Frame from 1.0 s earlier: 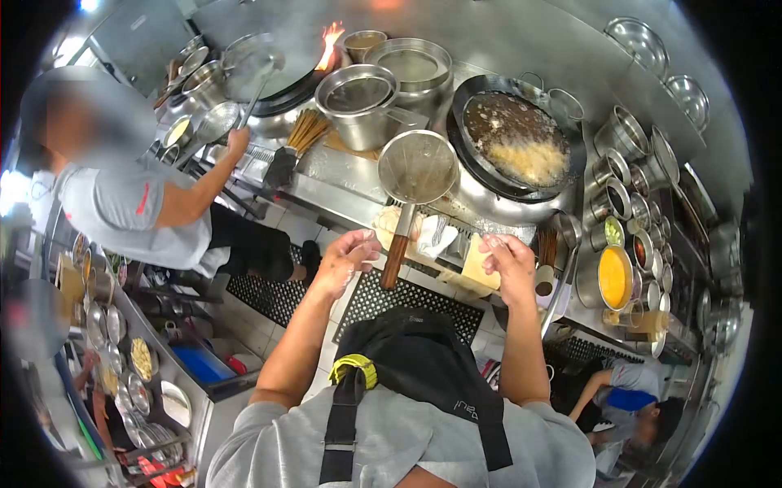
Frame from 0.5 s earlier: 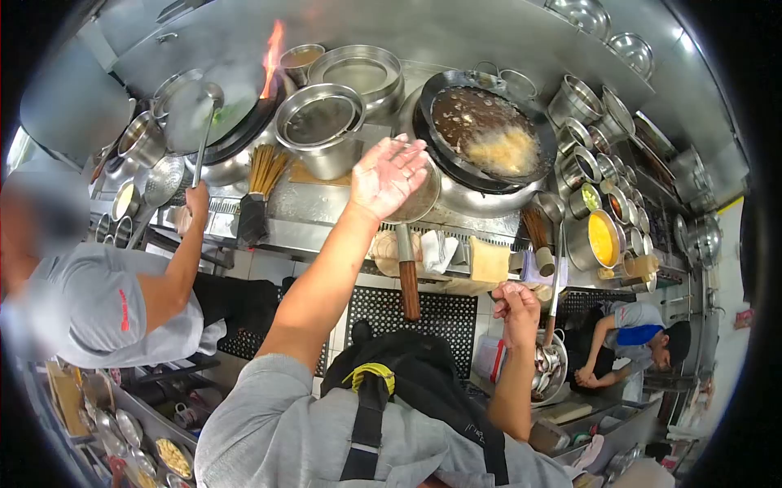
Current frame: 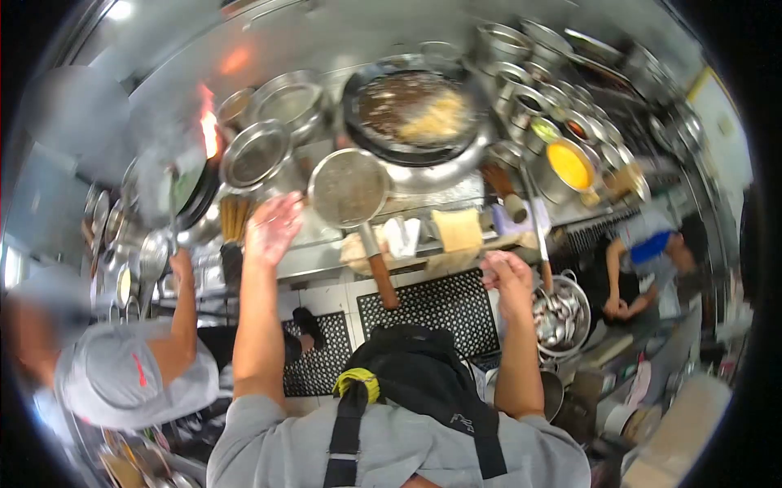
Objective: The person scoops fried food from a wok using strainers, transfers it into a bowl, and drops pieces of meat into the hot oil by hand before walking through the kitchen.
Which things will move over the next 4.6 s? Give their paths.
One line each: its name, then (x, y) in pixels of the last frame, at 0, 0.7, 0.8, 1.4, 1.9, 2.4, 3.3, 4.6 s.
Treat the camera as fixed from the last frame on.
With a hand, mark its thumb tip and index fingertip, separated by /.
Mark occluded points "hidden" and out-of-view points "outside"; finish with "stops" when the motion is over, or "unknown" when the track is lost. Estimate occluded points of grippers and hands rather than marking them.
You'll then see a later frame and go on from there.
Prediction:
left hand: (268, 198)/(281, 198) (442, 212)/(468, 226) (487, 221)/(509, 239) (525, 291)/(534, 311) (523, 406)/(521, 411) (460, 410)/(462, 408) outside outside
right hand: (495, 259)/(489, 257) (571, 366)/(563, 362) (564, 397)/(556, 393) (533, 467)/(527, 464) outside outside outside outside

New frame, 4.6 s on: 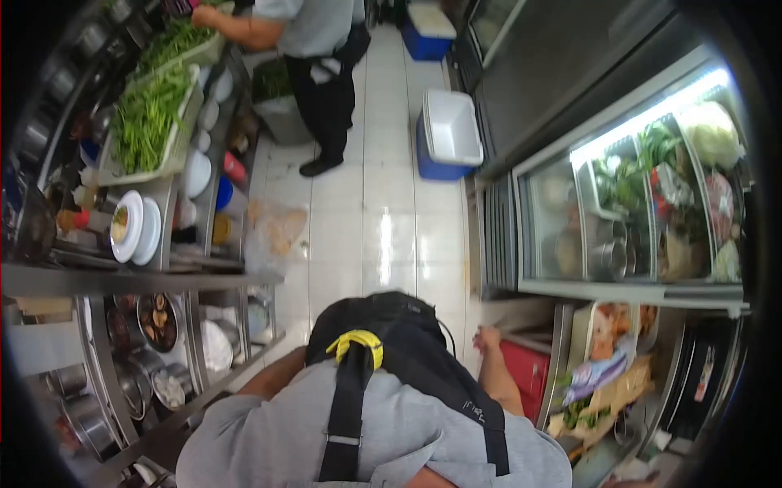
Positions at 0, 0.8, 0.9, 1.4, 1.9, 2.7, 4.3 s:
left hand: (333, 348)/(327, 348) (328, 191)/(321, 198) (335, 174)/(328, 181) (357, 132)/(354, 140) (383, 94)/(383, 101) (396, 106)/(398, 115) (406, 363)/(409, 362)
right hand: (477, 326)/(475, 328) (482, 168)/(482, 171) (490, 159)/(490, 162) (427, 32)/(428, 36) (441, 35)/(442, 37) (397, 25)/(398, 25) (253, 419)/(256, 415)

